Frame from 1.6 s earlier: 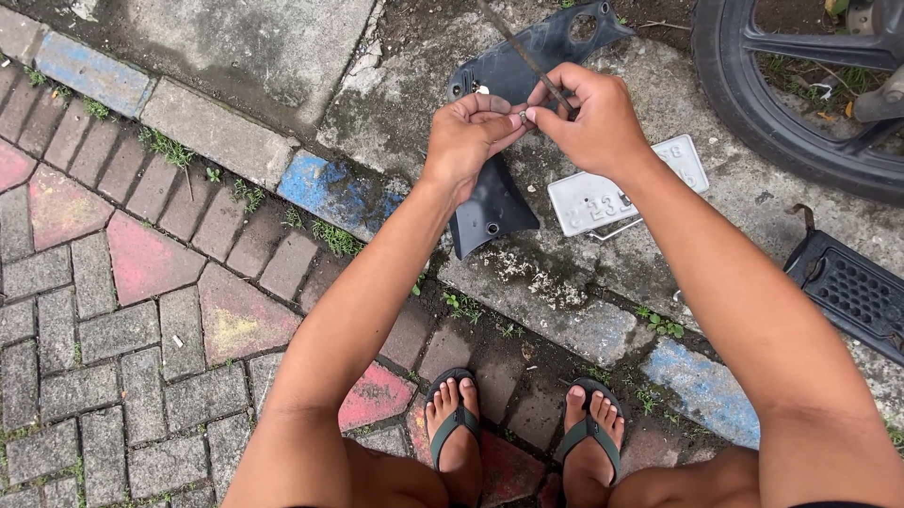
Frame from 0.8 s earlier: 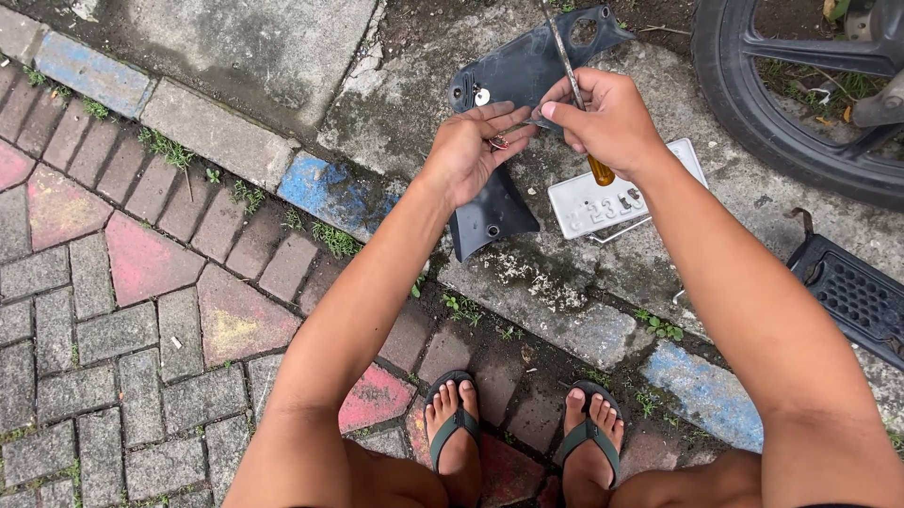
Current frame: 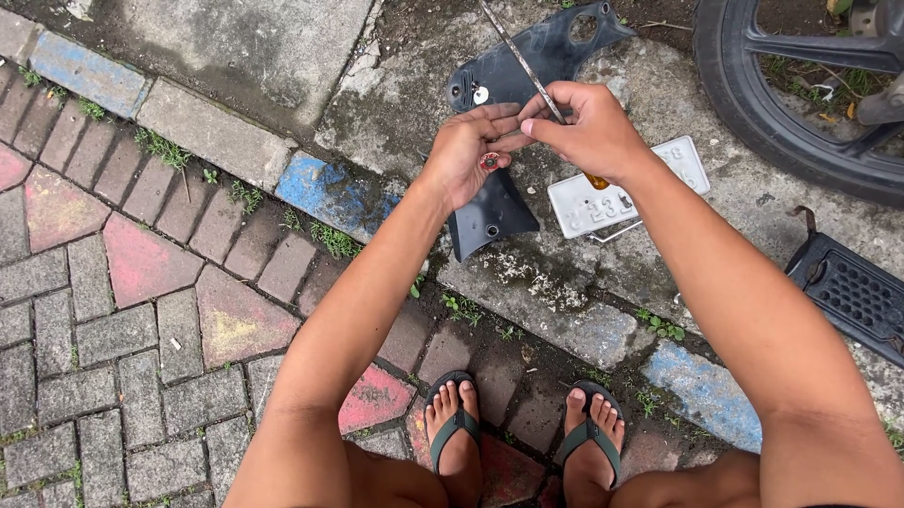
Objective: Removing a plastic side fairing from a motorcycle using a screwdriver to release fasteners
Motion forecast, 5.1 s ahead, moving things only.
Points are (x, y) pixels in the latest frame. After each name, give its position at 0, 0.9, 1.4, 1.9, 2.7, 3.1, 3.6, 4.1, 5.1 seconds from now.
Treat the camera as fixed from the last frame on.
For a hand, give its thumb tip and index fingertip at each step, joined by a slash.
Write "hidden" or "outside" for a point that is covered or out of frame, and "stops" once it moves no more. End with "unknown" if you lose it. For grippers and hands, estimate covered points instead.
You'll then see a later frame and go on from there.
screwdriver with amber handle: (547, 99) (537, 140) (528, 139) (563, 189) (552, 196) (553, 200) (556, 197) (574, 178) (544, 164)
small curved black plastic cover: (489, 207) (489, 207) (489, 207) (489, 207) (489, 207) (489, 207) (491, 204) (463, 153) (504, 230)
small metal screws: (489, 158) (489, 179) (494, 181) (497, 203) hidden hidden hidden hidden hidden
left hand: (503, 134)/(521, 109) (497, 157)/(504, 143) (502, 146)/(514, 142) (499, 184)/(503, 186) (525, 195)/(520, 195) (521, 200)/(520, 200) (465, 204)/(457, 197) (450, 199)/(450, 190) (497, 205)/(494, 209)
right hand: (524, 124)/(527, 123) (523, 152)/(518, 144) (516, 152)/(519, 146) (549, 203)/(552, 199) (537, 207)/(538, 203) (540, 211)/(538, 207) (539, 213)/(538, 208) (557, 195)/(557, 187) (533, 180)/(530, 173)

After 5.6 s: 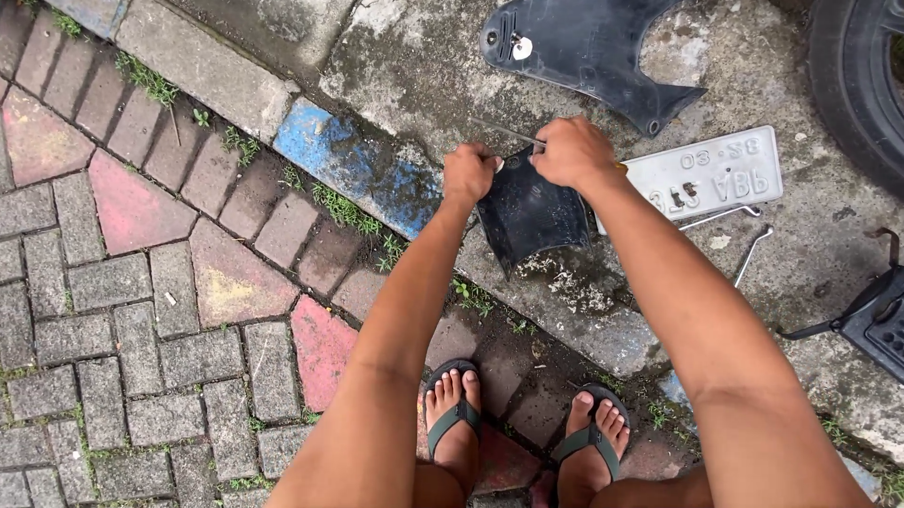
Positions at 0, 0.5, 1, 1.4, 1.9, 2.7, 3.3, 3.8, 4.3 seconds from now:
screwdriver with amber handle: (540, 144) (526, 147) (585, 104) (615, 145) (557, 139) (517, 168) (552, 136) (497, 142) (490, 118)
small curved black plastic cover: (530, 209) (526, 210) (526, 196) (526, 196) (492, 168) (431, 163) (464, 174) (486, 179) (483, 179)
left hand: (496, 158)/(495, 155) (488, 160)/(492, 160) (450, 131)/(453, 133) (415, 146)/(426, 154) (445, 146)/(458, 156) (373, 141)/(384, 146) (427, 148)/(426, 151) (468, 144)/(459, 150) (444, 149)/(451, 143)
right hand: (535, 157)/(535, 153) (522, 156)/(524, 158) (563, 121)/(580, 108) (593, 156)/(592, 158) (542, 146)/(551, 156) (514, 180)/(517, 178) (534, 152)/(535, 147) (500, 160)/(505, 157) (487, 143)/(485, 141)

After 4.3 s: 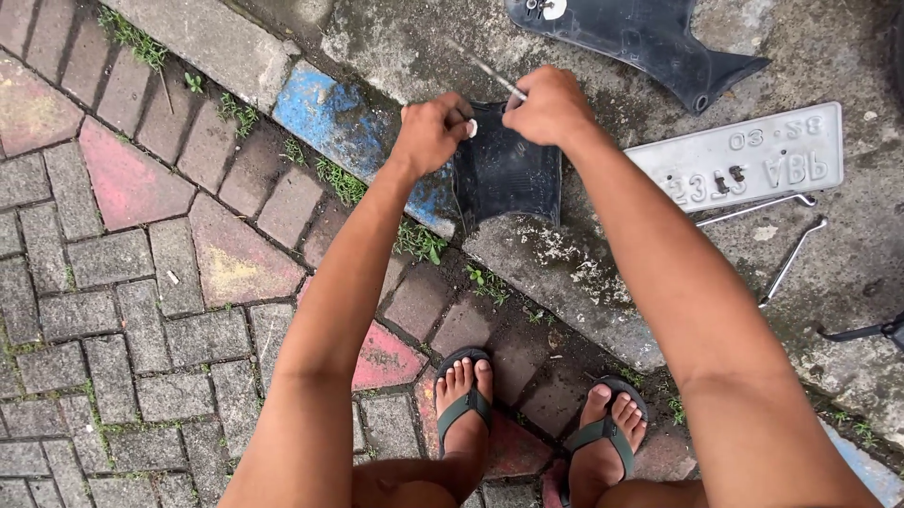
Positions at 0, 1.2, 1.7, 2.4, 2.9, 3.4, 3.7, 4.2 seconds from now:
screwdriver with amber handle: (517, 93) (613, 129) (623, 128) (561, 155) (598, 145) outside hidden hidden
left hand: (463, 127)/(471, 120) (587, 170)/(587, 169) (616, 213)/(605, 199) (544, 216)/(525, 190) (592, 182)/(586, 153) outside outside unknown
right hand: (513, 122)/(511, 120) (595, 155)/(597, 146) (605, 151)/(600, 145) (543, 171)/(546, 167) (593, 156)/(588, 145) (775, 114)/outside unknown

